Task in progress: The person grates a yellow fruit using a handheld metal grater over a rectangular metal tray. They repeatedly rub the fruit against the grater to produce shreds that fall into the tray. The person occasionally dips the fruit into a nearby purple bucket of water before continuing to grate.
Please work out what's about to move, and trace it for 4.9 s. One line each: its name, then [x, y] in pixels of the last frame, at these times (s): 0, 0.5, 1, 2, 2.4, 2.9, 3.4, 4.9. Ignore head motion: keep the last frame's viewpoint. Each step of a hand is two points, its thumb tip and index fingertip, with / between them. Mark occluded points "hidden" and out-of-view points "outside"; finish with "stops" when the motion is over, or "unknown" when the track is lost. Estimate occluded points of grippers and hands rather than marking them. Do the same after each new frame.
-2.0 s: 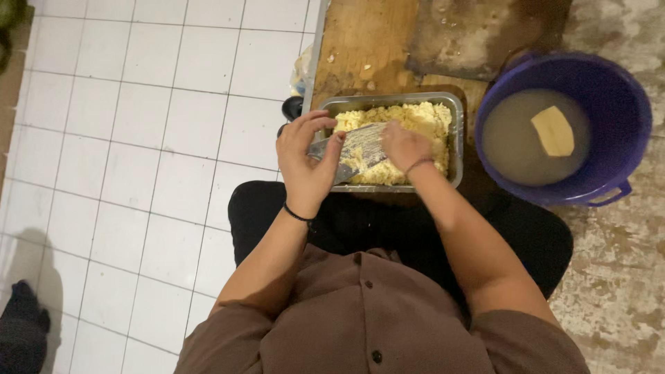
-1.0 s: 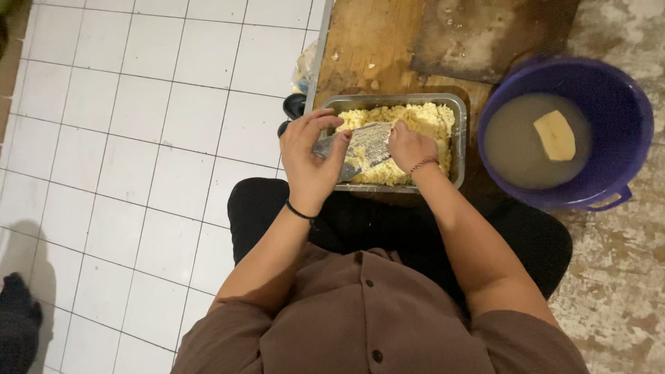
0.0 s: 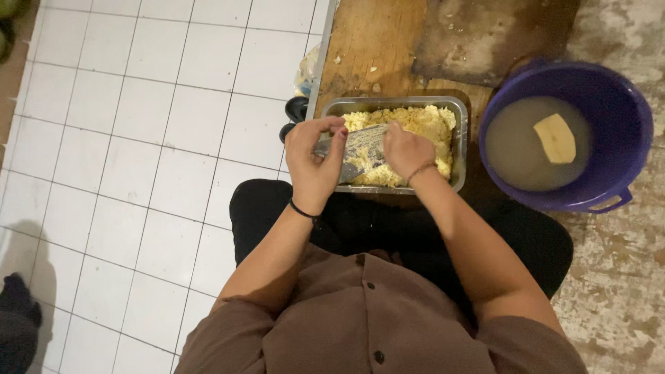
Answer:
right hand: [387, 135]/[392, 135] [377, 138]/[383, 134] [380, 139]/[385, 133] [372, 145]/[379, 141] [378, 134]/[385, 133] [402, 139]/[406, 141] [406, 136]/[408, 149] [382, 143]/[393, 159]

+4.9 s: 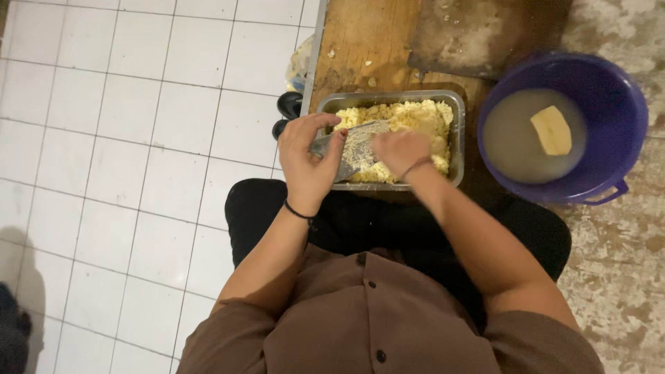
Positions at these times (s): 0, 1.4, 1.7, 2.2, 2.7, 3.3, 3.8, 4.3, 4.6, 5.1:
small peeled yellow fruit piece: hidden hidden hidden hidden [397, 128] [392, 127] [385, 132] [379, 134] hidden hidden
right hand: [378, 137]/[389, 154] [380, 138]/[396, 155] [396, 136]/[403, 141] [382, 127]/[398, 149] [401, 125]/[413, 142] [399, 132]/[400, 135] [394, 131]/[390, 129] [377, 134]/[388, 154] [374, 136]/[385, 157] [377, 128]/[386, 146]

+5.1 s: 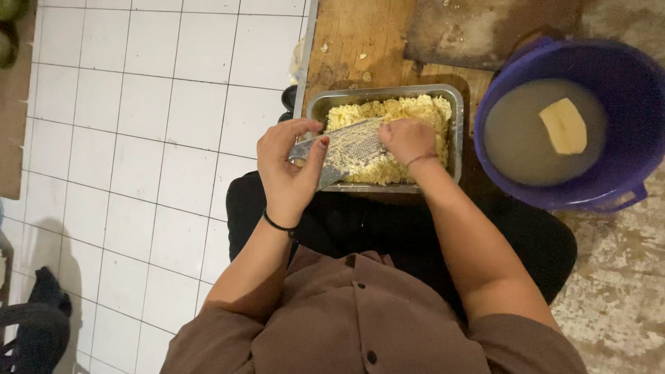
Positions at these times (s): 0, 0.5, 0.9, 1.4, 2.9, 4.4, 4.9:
right hand: [380, 122]/[390, 141] [381, 119]/[390, 135] [383, 120]/[391, 137] [387, 120]/[397, 138] [375, 130]/[386, 149] [367, 135]/[381, 157] [372, 135]/[384, 146]

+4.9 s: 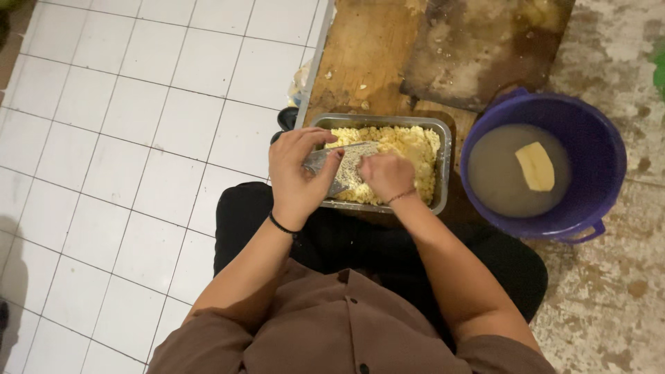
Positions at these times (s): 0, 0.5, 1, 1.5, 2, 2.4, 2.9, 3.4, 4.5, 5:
small peeled yellow fruit piece: hidden hidden hidden [355, 168] [380, 154] [378, 162] [374, 164] hidden hidden hidden
right hand: [363, 160]/[373, 172] [381, 151]/[389, 169] [366, 158]/[373, 170] [359, 164]/[368, 175] [381, 152]/[389, 160] [381, 156]/[387, 160] [378, 157]/[387, 167] [369, 160]/[380, 171] [369, 155]/[378, 179] [374, 150]/[379, 170]

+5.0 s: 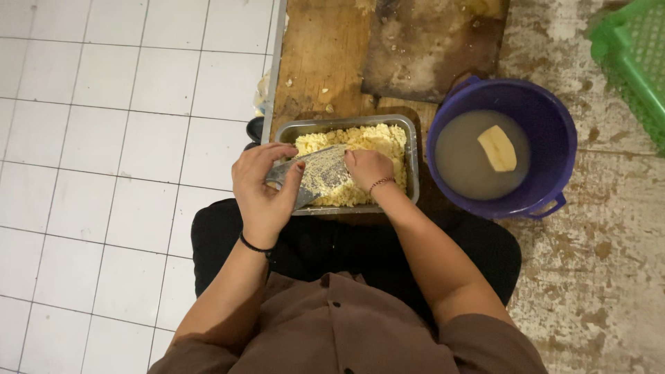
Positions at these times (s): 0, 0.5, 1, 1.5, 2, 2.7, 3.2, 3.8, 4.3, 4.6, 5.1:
right hand: [346, 151]/[353, 170] [348, 149]/[356, 167] [340, 153]/[354, 177] [332, 160]/[343, 178] [335, 157]/[349, 179] [350, 150]/[358, 176] [348, 148]/[356, 161] [345, 156]/[356, 178] [338, 162]/[347, 178] [351, 152]/[358, 164] [353, 158]/[358, 157]

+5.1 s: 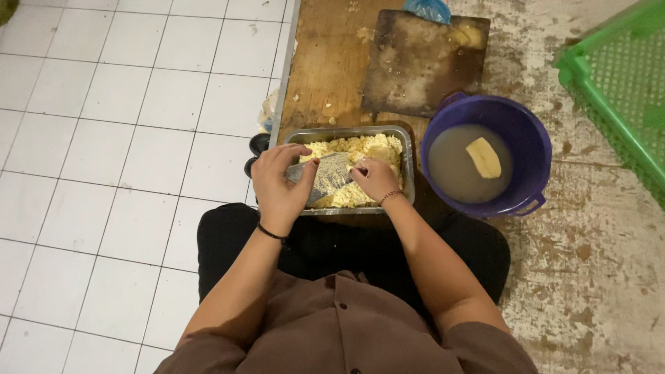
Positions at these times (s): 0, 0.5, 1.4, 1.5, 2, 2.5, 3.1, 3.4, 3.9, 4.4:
right hand: [351, 171]/[355, 170] [354, 168]/[352, 160] [351, 164]/[358, 179] [351, 164]/[360, 179] [349, 162]/[356, 184] [347, 160]/[356, 176] [334, 168]/[342, 185] [344, 162]/[353, 184] [336, 165]/[344, 178] [341, 163]/[351, 177]

